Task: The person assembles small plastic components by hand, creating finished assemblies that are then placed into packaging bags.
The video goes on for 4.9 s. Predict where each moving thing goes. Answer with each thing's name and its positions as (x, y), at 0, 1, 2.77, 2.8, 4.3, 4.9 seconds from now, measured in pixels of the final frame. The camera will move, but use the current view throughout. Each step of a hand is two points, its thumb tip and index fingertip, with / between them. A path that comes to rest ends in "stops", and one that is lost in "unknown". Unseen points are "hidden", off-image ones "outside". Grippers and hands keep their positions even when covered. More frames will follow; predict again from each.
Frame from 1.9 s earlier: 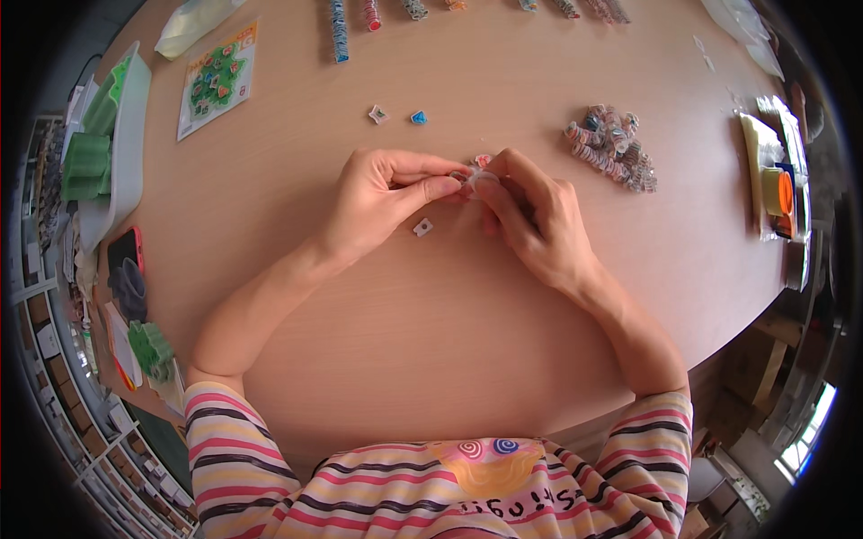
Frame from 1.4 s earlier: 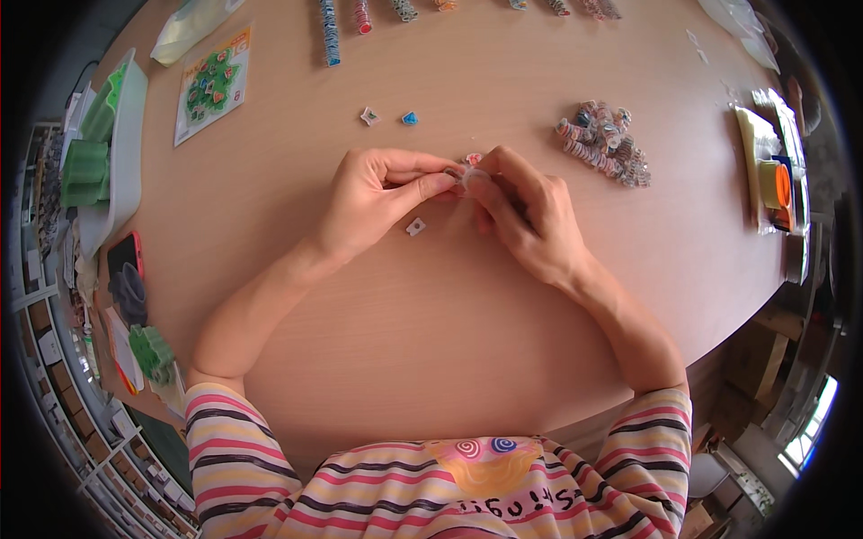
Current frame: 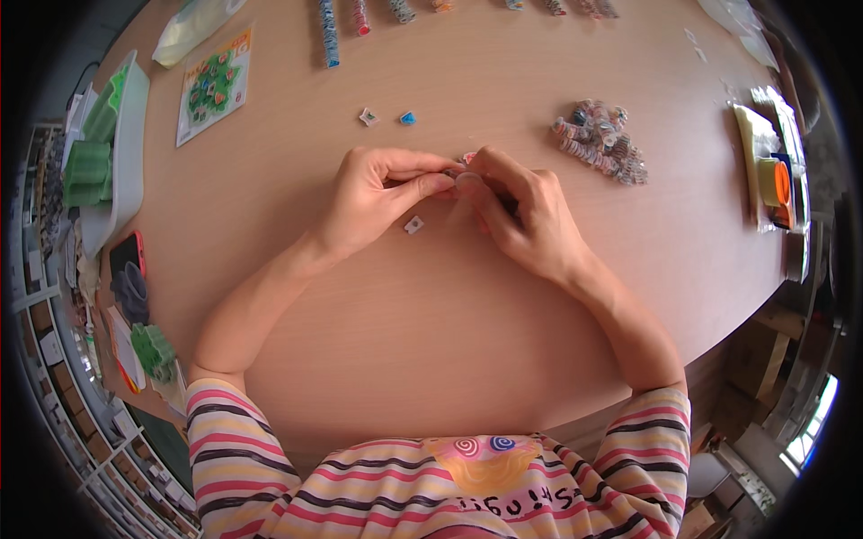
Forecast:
clear plastic film strip: (467, 182) (482, 166) (466, 171) (466, 171) (476, 184) (464, 179)
small square red and white piece: (413, 225) (413, 225) (413, 225) (413, 225) (439, 187) (449, 182)
left hand: (446, 180)/(460, 166) (461, 182)/(464, 167) (449, 167)/(425, 161) (448, 165)/(425, 160) (436, 185)/(434, 194) (439, 173)/(460, 174)
right hand: (474, 188)/(475, 187) (484, 163)/(487, 178) (472, 177)/(479, 187) (472, 177)/(479, 187) (473, 182)/(479, 194) (464, 180)/(470, 193)

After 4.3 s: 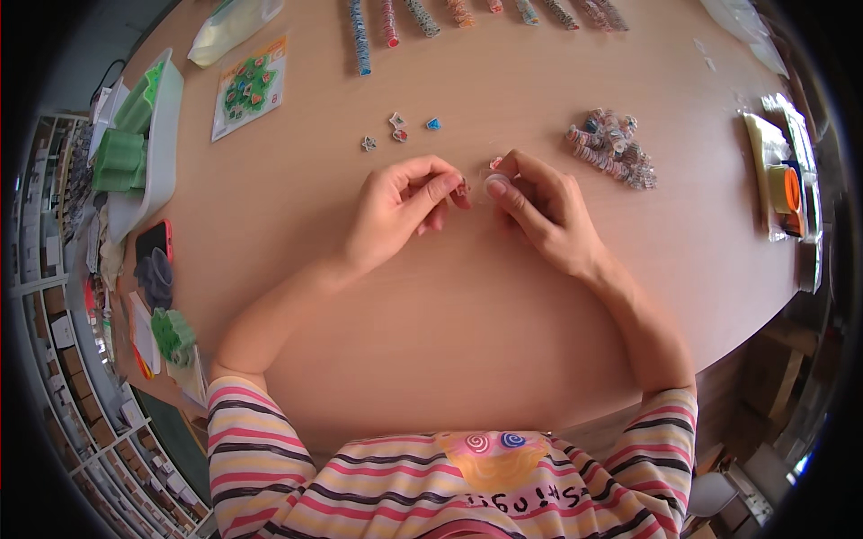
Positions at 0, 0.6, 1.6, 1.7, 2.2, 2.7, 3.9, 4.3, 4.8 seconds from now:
clear plastic film strip: (495, 186) (484, 181) (479, 182) (476, 181) (486, 180) (552, 142) (503, 182) (495, 181) (546, 153)
small square red and white piece: (461, 187) (470, 183) (466, 182) (467, 182) (472, 181) (409, 156) stops
left hand: (458, 185)/(456, 195) (461, 174)/(480, 177) (457, 174)/(477, 174) (459, 173)/(478, 175) (462, 168)/(479, 176) (415, 139)/(417, 119) (480, 175)/(491, 171) (480, 179)/(490, 172) (417, 177)/(436, 165)
right hand: (492, 183)/(498, 195) (484, 182)/(489, 195) (483, 185)/(495, 190) (482, 187)/(491, 194) (487, 178)/(492, 195) (555, 134)/(554, 157) (502, 178)/(509, 192) (498, 186)/(506, 190) (551, 146)/(546, 168)

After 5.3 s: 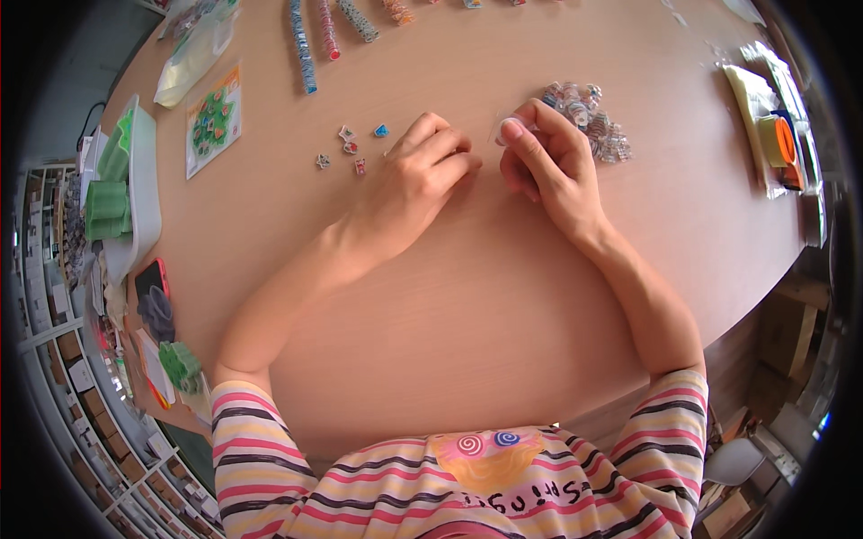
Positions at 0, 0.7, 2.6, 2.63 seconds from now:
clear plastic film strip: (503, 131) (479, 154) (478, 165) (486, 158)
small cluster of gem pieces: (462, 165) (469, 175) (445, 196) (445, 196)
small light blue gem piece: hidden (450, 139) (454, 157) (455, 155)
left hand: (460, 175)/(480, 151) (449, 143)/(459, 143) (438, 162)/(453, 145) (437, 161)/(452, 144)
right hand: (508, 121)/(506, 142) (478, 147)/(483, 167) (477, 165)/(482, 176) (481, 157)/(486, 172)

